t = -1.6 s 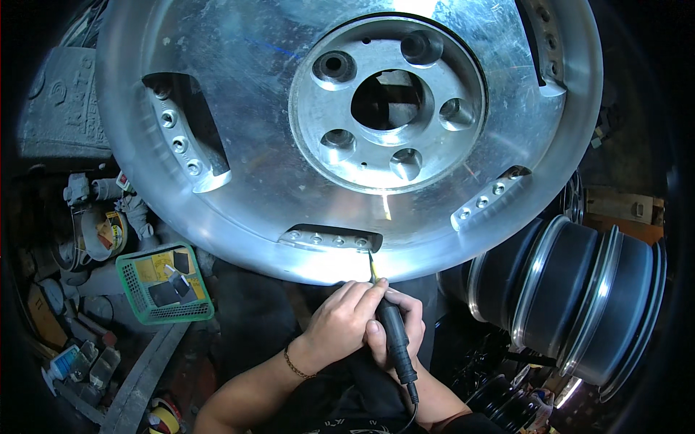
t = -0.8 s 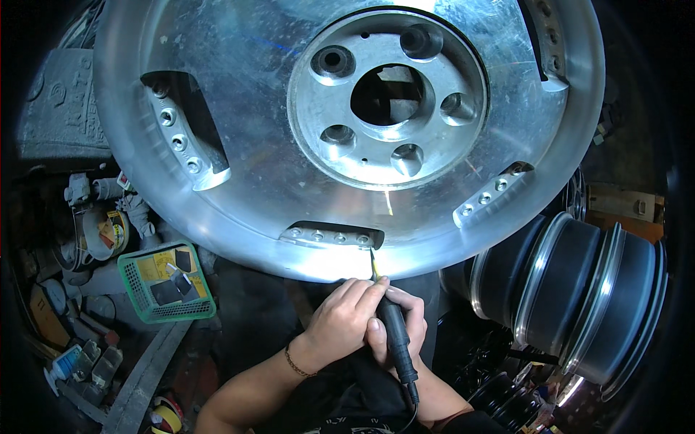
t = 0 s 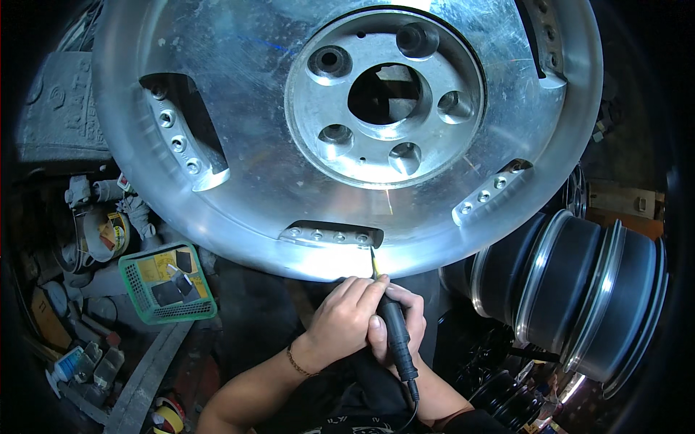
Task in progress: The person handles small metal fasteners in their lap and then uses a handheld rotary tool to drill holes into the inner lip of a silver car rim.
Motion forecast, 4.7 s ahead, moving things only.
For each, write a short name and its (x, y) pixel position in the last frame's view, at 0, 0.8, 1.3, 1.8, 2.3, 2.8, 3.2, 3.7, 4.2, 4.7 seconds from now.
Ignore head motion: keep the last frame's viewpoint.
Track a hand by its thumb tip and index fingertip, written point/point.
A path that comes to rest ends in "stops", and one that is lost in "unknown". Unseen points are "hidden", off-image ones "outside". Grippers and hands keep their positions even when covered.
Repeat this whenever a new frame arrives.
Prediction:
right hand: (365, 320)/(391, 290) (362, 319)/(390, 287) (362, 316)/(395, 284) (360, 316)/(392, 280) (360, 314)/(389, 277) (365, 307)/(391, 276) (362, 307)/(387, 277) (365, 305)/(396, 282) stops

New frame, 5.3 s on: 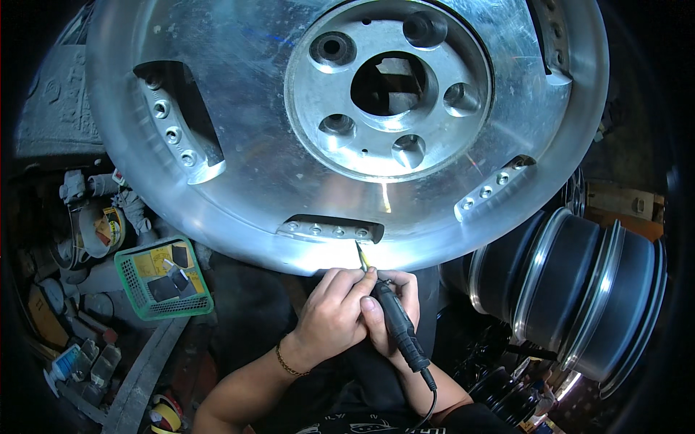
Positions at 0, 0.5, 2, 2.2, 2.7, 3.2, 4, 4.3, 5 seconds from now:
black handheld rotary tool: (397, 322) (398, 326) (363, 338) (368, 333) (366, 340) (364, 335) (369, 322) (360, 323) (375, 327)
left hand: (367, 301)/(374, 271) (363, 304)/(378, 278) (348, 381)/(370, 367) (361, 400)/(371, 388) (348, 379)/(349, 377) (366, 376)/(373, 363) (348, 382)/(350, 366) (373, 391)/(374, 384) (369, 382)/(385, 394)
right hand: (360, 301)/(385, 275) (367, 303)/(388, 276) (342, 309)/(362, 290) (349, 305)/(370, 287) (344, 307)/(367, 290) (344, 308)/(363, 289) (353, 299)/(369, 281) (348, 299)/(364, 282) (355, 300)/(372, 285)

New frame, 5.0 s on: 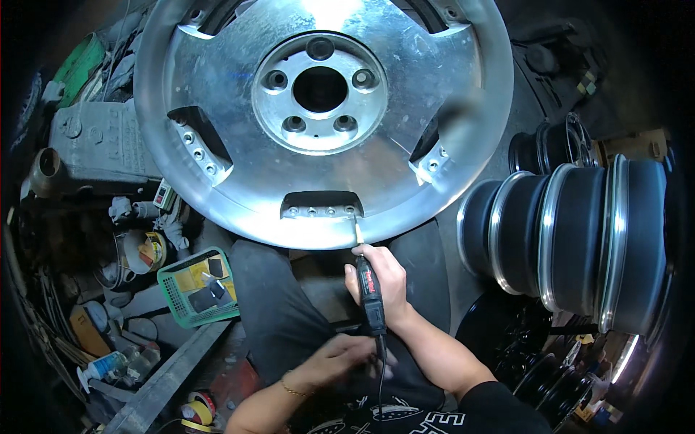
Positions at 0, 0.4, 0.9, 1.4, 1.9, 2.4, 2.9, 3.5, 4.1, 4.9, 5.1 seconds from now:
left hand: (361, 336)/(383, 355) (350, 251)/(357, 261) (359, 246)/(371, 258) (355, 248)/(368, 259) (352, 248)/(365, 258) (350, 248)/(360, 259) (352, 246)/(364, 259) (357, 249)/(360, 274) (354, 256)/(356, 277) (356, 254)/(360, 274) (361, 254)/(361, 277)

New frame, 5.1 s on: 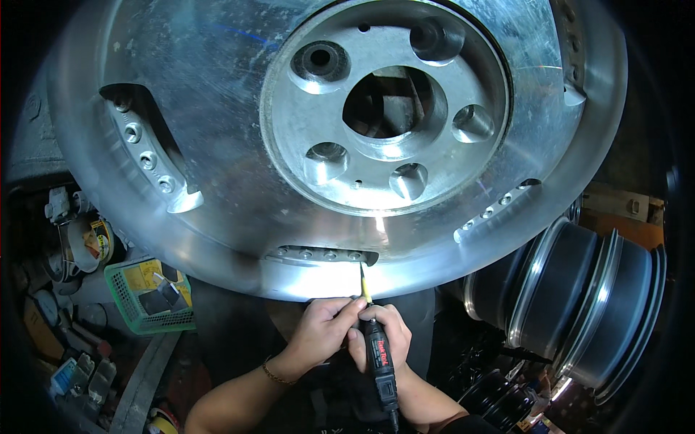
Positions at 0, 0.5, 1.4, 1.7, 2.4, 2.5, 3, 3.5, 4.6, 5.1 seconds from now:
left hand: (360, 301)/(357, 327) (366, 301)/(363, 325) (370, 304)/(370, 319) (368, 303)/(369, 321) (357, 301)/(361, 323) (357, 301)/(361, 323) (357, 299)/(359, 324) (371, 297)/(371, 320) stops

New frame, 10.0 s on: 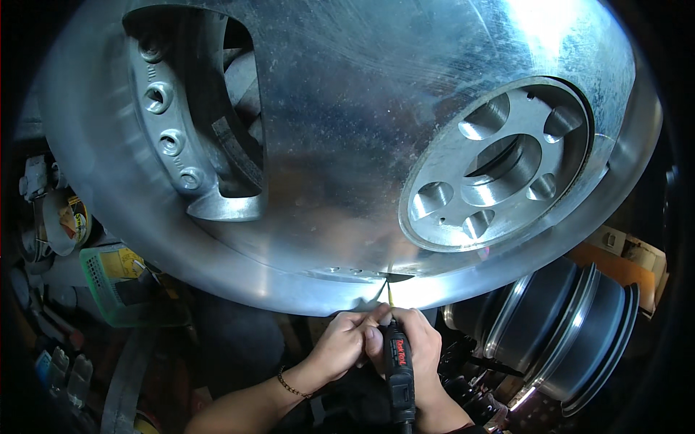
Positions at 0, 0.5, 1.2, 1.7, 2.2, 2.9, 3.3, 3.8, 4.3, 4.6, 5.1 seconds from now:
black handheld rotary tool: (397, 358) (395, 360) (397, 361) (395, 361) (397, 360) (401, 360) (401, 360) (388, 369) (392, 377) (391, 371) (393, 368)
left hand: (380, 310)/(385, 333) (377, 315)/(384, 330) (379, 313)/(387, 326) (379, 315)/(385, 331) (374, 310)/(382, 326) (374, 307)/(378, 334) (374, 307)/(378, 332) (372, 317)/(375, 340) (378, 327)/(376, 350) (376, 320)/(376, 345) (374, 316)/(377, 339)
right hand: (365, 333)/(388, 315) (363, 336)/(386, 318) (366, 336)/(386, 320) (368, 333)/(385, 321) (368, 334)/(384, 321) (368, 339)/(382, 324) (366, 339)/(382, 324) (363, 346)/(379, 335) (359, 357)/(378, 341) (360, 349)/(380, 334) (361, 346)/(380, 331)

